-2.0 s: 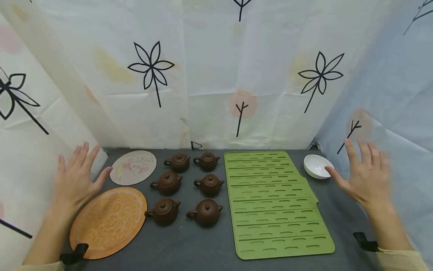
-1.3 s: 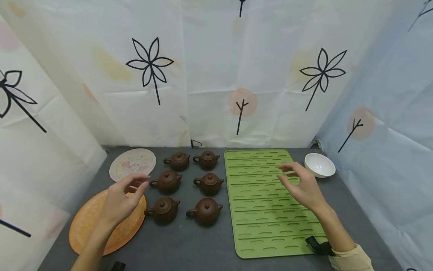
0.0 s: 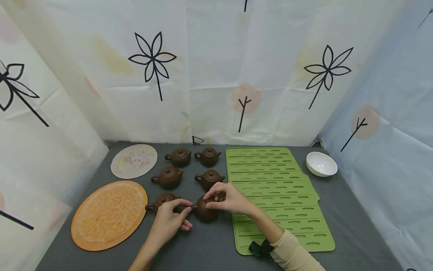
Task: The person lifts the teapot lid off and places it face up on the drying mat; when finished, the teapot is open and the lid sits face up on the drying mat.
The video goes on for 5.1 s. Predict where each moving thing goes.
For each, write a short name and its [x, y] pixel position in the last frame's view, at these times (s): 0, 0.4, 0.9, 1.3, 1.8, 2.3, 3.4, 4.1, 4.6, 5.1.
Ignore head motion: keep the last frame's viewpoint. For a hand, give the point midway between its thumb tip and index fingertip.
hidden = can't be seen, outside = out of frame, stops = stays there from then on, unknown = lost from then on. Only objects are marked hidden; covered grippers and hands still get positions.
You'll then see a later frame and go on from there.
brown clay teapot lid: [205, 203] [206, 203] [221, 193] [249, 189] [284, 178] [300, 181] [300, 185] stops
left hand: [192, 209] [193, 208] [193, 208] [193, 208] [193, 208] [193, 208] [189, 206] [195, 181] [197, 175] [200, 176]
right hand: [204, 205] [205, 203] [221, 195] [251, 189] [286, 175] [299, 180] [307, 184] [261, 172] [220, 170] [208, 174]

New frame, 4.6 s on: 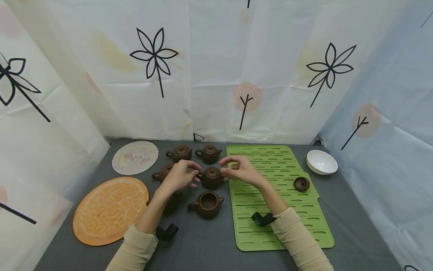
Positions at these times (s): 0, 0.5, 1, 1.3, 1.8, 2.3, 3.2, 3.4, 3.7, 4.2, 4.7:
brown clay teapot lid: [212, 172] [211, 173] [212, 172] [218, 171] [240, 164] [275, 159] [297, 167] [295, 168] stops
left hand: [198, 172] [201, 173] [201, 174] [201, 174] [201, 174] [201, 174] [201, 174] [201, 174] [201, 174] [198, 169] [195, 162]
right hand: [221, 168] [209, 172] [211, 171] [217, 169] [241, 163] [276, 156] [295, 166] [294, 167] [293, 169] [294, 169] [290, 160]

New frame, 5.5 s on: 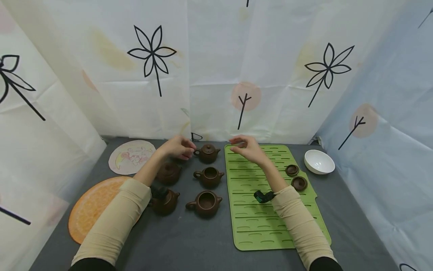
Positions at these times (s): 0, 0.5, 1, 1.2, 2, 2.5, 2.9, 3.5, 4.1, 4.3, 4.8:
brown clay teapot lid: [208, 148] [208, 149] [208, 148] [208, 148] [225, 143] [252, 147] [273, 158] [279, 169] stops
left hand: [193, 150] [194, 149] [196, 150] [196, 150] [197, 150] [196, 150] [197, 150] [196, 150] [195, 149] [190, 146] [176, 144]
right hand: [229, 145] [209, 145] [206, 146] [205, 147] [226, 142] [254, 146] [274, 154] [279, 167] [277, 169] [277, 169] [277, 165]

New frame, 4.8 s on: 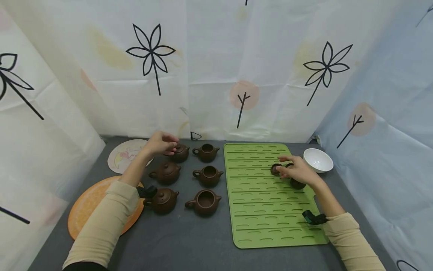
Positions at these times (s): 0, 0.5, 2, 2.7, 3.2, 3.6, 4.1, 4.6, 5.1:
brown clay teapot lid: [180, 148] [180, 148] [176, 148] [181, 142] [194, 133] [218, 133] [243, 139] [262, 150] [274, 166]
left hand: [176, 143] [169, 146] [165, 150] [166, 150] [167, 150] [164, 150] [158, 153] [153, 167] [151, 172]
right hand: [276, 163] [252, 153] [175, 146] [178, 140] [194, 132] [218, 131] [244, 137] [261, 145] [273, 166]

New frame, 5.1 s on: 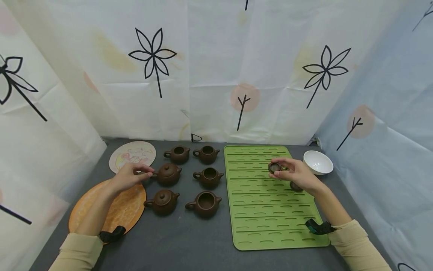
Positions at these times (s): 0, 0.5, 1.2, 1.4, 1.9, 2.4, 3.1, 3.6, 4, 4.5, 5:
brown clay teapot lid: [274, 168] [279, 182] stops
brown clay teapot lid: [167, 169] [167, 169] [167, 169] [167, 169] [167, 169] [167, 169] [167, 169] [167, 169] [167, 170] [169, 165] [188, 154]
right hand: [273, 167] [277, 183] [278, 184] [280, 183] [274, 171] [240, 157] [178, 159] [164, 163] [164, 168] [167, 162] [189, 152]

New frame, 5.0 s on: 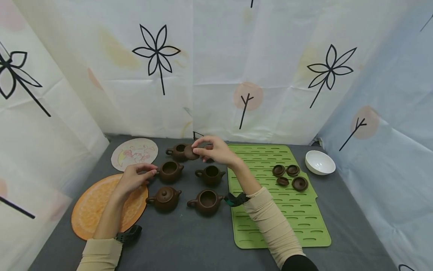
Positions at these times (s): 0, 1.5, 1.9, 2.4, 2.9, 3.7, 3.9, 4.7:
brown clay teapot lid: [191, 152] [265, 172] [268, 180] stops
right hand: [192, 150] [268, 165] [268, 180] [267, 182] [278, 178] [282, 184] [281, 184] [275, 178]

